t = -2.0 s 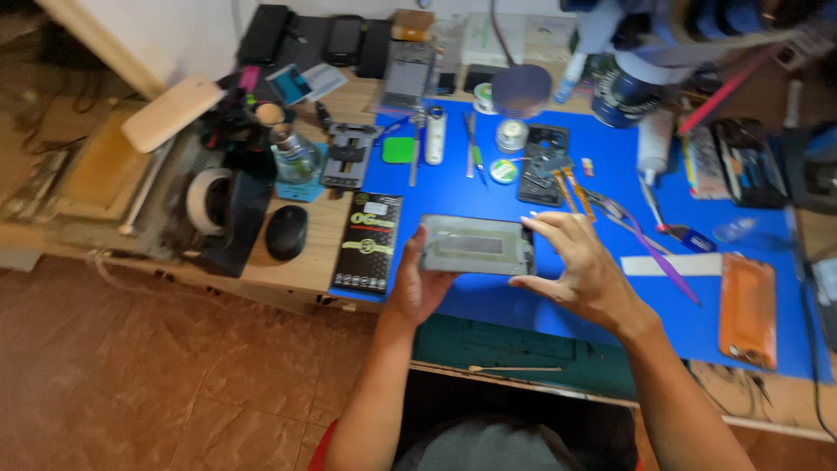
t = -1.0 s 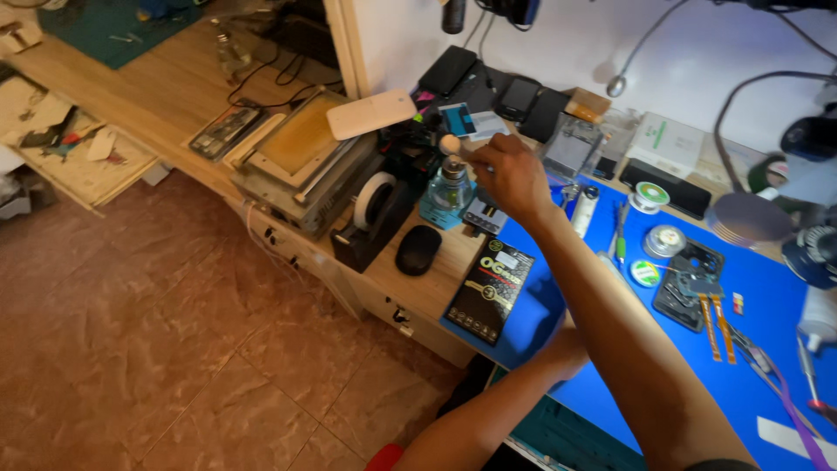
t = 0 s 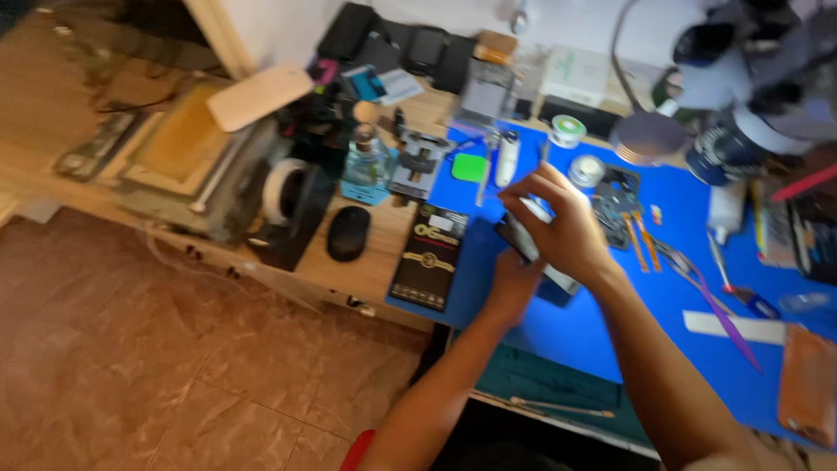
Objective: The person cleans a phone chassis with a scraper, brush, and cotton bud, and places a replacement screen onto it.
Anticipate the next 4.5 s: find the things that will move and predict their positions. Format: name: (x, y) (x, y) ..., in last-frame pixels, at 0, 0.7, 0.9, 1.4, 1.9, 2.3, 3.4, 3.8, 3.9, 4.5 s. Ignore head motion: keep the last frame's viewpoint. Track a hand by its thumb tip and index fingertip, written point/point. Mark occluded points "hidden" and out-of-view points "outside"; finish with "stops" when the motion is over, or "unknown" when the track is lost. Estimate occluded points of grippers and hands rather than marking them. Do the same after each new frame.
grey phone chassis: (536, 258) (603, 288) (608, 292) (602, 287) (591, 278) (584, 276) (590, 282) (594, 284) (591, 282) (586, 277)
cotton bud: (510, 217) (652, 337) (657, 341) (649, 333) (635, 332) (626, 328) (646, 324) (632, 339) (641, 331) (643, 335)
left hand: (548, 252)/(544, 253) (625, 290)/(614, 284) (629, 294)/(619, 289) (622, 287)/(611, 286) (611, 275)/(597, 279) (602, 273)/(586, 273) (608, 289)/(595, 295) (614, 288)/(598, 298) (611, 285)/(595, 296) (604, 280)/(587, 277)
right hand: (501, 202)/(503, 199) (664, 336)/(662, 338) (674, 343)/(667, 344) (672, 335)/(662, 335) (649, 340)/(646, 338) (637, 341)/(636, 334) (651, 332)/(651, 331) (640, 345)/(639, 342) (648, 338)/(648, 336) (650, 343)/(642, 339)

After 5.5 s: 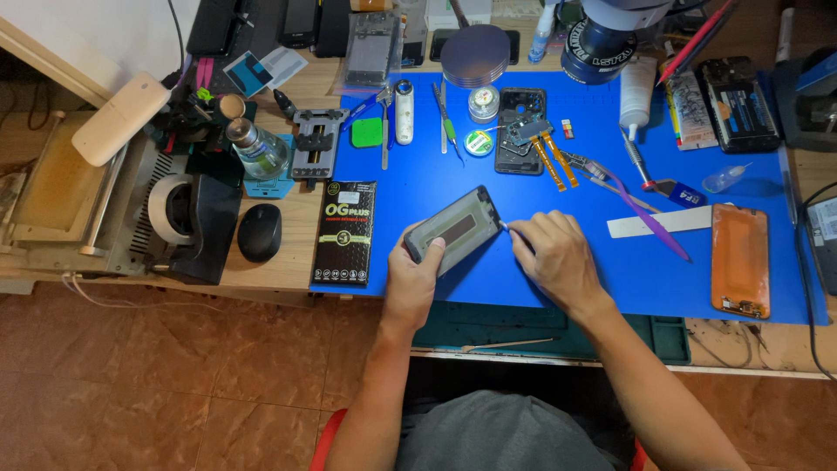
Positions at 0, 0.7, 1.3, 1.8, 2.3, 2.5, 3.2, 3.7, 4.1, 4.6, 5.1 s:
grey phone chassis: (452, 232) (457, 224) (459, 224) (458, 224) (458, 225) (458, 225) (458, 225) (458, 225) (455, 227) (455, 227) (481, 228)
cotton bud: (506, 226) (506, 218) (497, 232) (486, 247) (486, 243) (503, 220) (482, 247) (475, 257) (491, 233) (458, 271) (500, 198)
left hand: (441, 238)/(436, 221) (443, 240)/(440, 221) (445, 240)/(442, 220) (444, 240)/(440, 220) (442, 239)/(437, 221) (443, 237)/(437, 222) (441, 238)/(440, 224) (442, 237)/(440, 224) (441, 237)/(436, 224) (442, 237)/(437, 224) (447, 235)/(458, 220)
right hand: (513, 232)/(513, 229) (512, 227)/(511, 225) (501, 240)/(499, 239) (489, 257)/(485, 253) (488, 252)/(485, 249) (508, 229)/(505, 229) (487, 260)/(481, 255) (481, 269)/(473, 260) (494, 246)/(498, 243) (466, 277)/(463, 278) (503, 200)/(498, 197)

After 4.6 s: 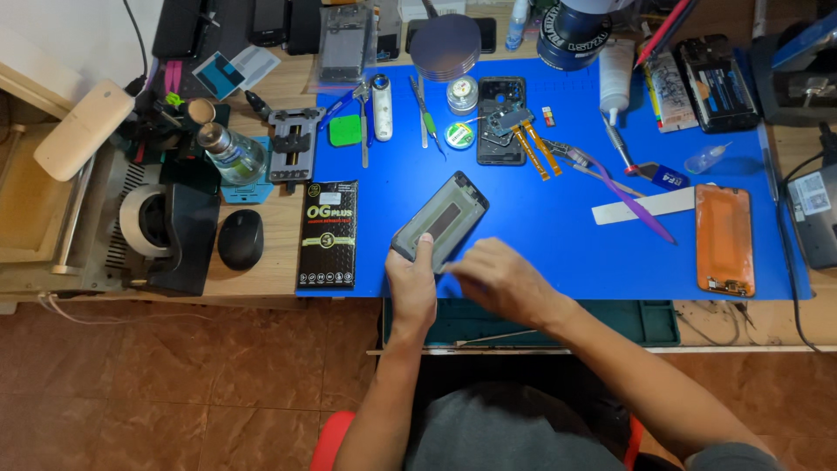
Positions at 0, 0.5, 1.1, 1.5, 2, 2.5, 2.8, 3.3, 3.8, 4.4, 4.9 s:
grey phone chassis: (441, 222) (466, 223) (440, 218) stops
cotton bud: (445, 268) (484, 191) (463, 201) (475, 259) (475, 267) (479, 263) (468, 272) stops
left hand: (427, 234)/(422, 221) (432, 232)/(442, 216) (439, 207)/(439, 196) (438, 206)/(436, 189) (439, 208)/(432, 189) (442, 209)/(432, 190) (440, 209)/(430, 190) (441, 208)/(427, 192) (445, 201)/(409, 193) (440, 209)/(421, 194) (440, 211)/(427, 200)
right hand: (453, 273)/(450, 275) (487, 193)/(482, 191) (475, 201)/(472, 202) (486, 258)/(485, 256) (477, 274)/(479, 269) (487, 270)/(484, 266) (470, 283)/(471, 277) (470, 281)/(471, 279) (470, 278)/(468, 273) stops

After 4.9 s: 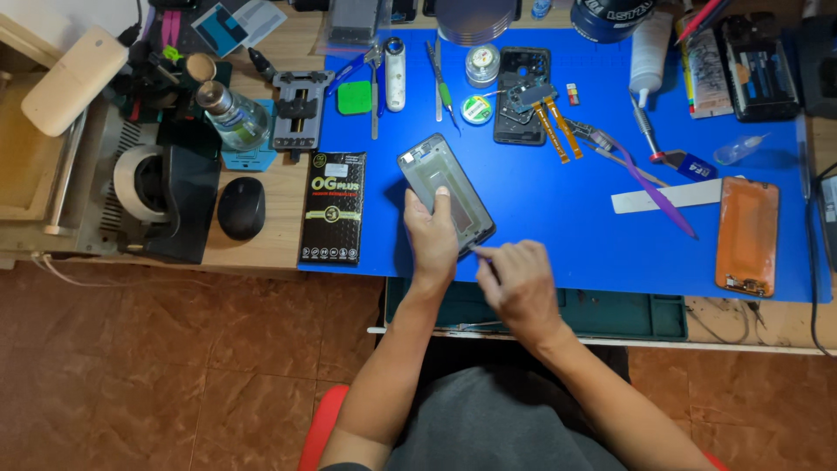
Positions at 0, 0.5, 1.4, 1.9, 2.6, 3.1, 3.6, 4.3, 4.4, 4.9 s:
grey phone chassis: (447, 196) (439, 193) (456, 203) (455, 212) (456, 217) (468, 206) (472, 203) (472, 207) stops
cotton bud: (476, 250) (479, 243) (519, 208) (509, 223) (504, 228) (501, 219) (473, 241) (521, 205) (500, 223) (464, 260)
left hand: (451, 190)/(438, 177) (442, 189)/(428, 176) (431, 204)/(422, 192) (433, 208)/(427, 210) (432, 218)/(428, 227) (448, 212)/(444, 221) (451, 215)/(447, 221) (451, 214)/(452, 218) (451, 214)/(457, 217) (442, 224)/(449, 225)
right hand: (481, 259)/(477, 254) (488, 248)/(479, 238) (522, 211)/(521, 205) (513, 228)/(513, 227) (509, 234)/(507, 233) (507, 228)/(503, 225) (484, 253)/(476, 249) (522, 214)/(522, 212) (505, 235)/(501, 233) (478, 273)/(465, 264)

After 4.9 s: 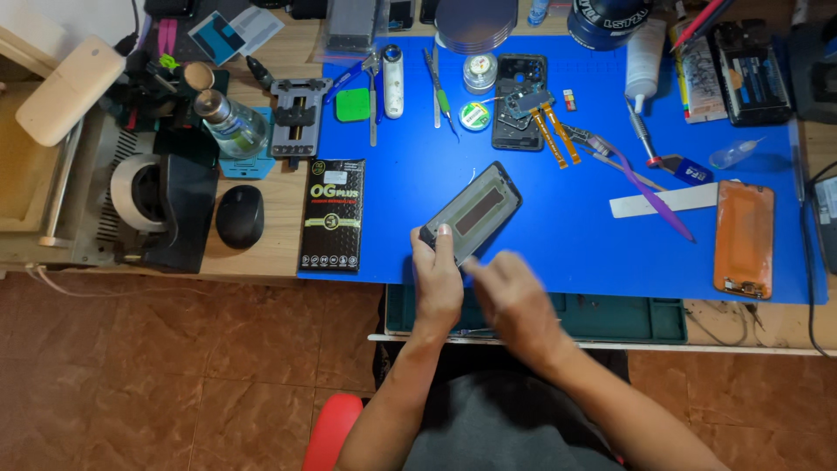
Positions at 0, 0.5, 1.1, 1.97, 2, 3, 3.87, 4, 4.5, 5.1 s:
grey phone chassis: (471, 215) (469, 211) (469, 215) (460, 215) (459, 216) (449, 204) (481, 218) (479, 223) (475, 217) (452, 178)
cotton bud: (464, 264) (520, 197) (500, 178) hidden hidden hidden (521, 339) stops
left hand: (442, 228)/(448, 229) (438, 222)/(446, 226) (443, 221)/(446, 222) (439, 225)/(442, 224) (440, 225)/(442, 224) (396, 219)/(410, 208) (454, 187)/(453, 198) (451, 179)/(447, 206) (477, 217)/(480, 202) (458, 184)/(456, 173)
right hand: (479, 277)/(466, 268) (529, 201)/(527, 201) (497, 185)/(497, 182) (463, 206)/(461, 202) (471, 202)/(469, 197) (507, 288)/(503, 283) (494, 222)/(489, 235) (494, 225)/(489, 238) (501, 218)/(489, 231) (652, 182)/(659, 176)

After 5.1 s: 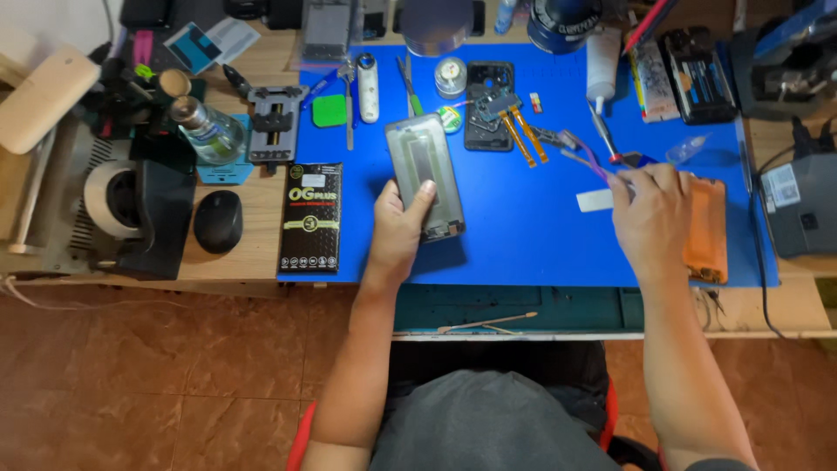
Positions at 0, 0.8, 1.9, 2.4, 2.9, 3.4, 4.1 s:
grey phone chassis: (425, 178) (429, 189) (441, 221) (455, 227) (412, 208) (433, 205) (424, 189)
purple toothbrush: (609, 181) (547, 207) (547, 158) (490, 173) (508, 289) (481, 196) (460, 218)
left hand: (431, 183)/(429, 173) (441, 199)/(417, 172) (443, 232)/(445, 206) (454, 237)/(458, 216) (417, 217)/(410, 183) (372, 188)/(437, 178) (348, 178)/(426, 168)
right hand: (613, 178)/(619, 173) (551, 206)/(543, 212) (543, 156)/(548, 157) (484, 167)/(502, 171) (506, 273)/(521, 278) (477, 198)/(483, 195) (461, 226)/(466, 220)

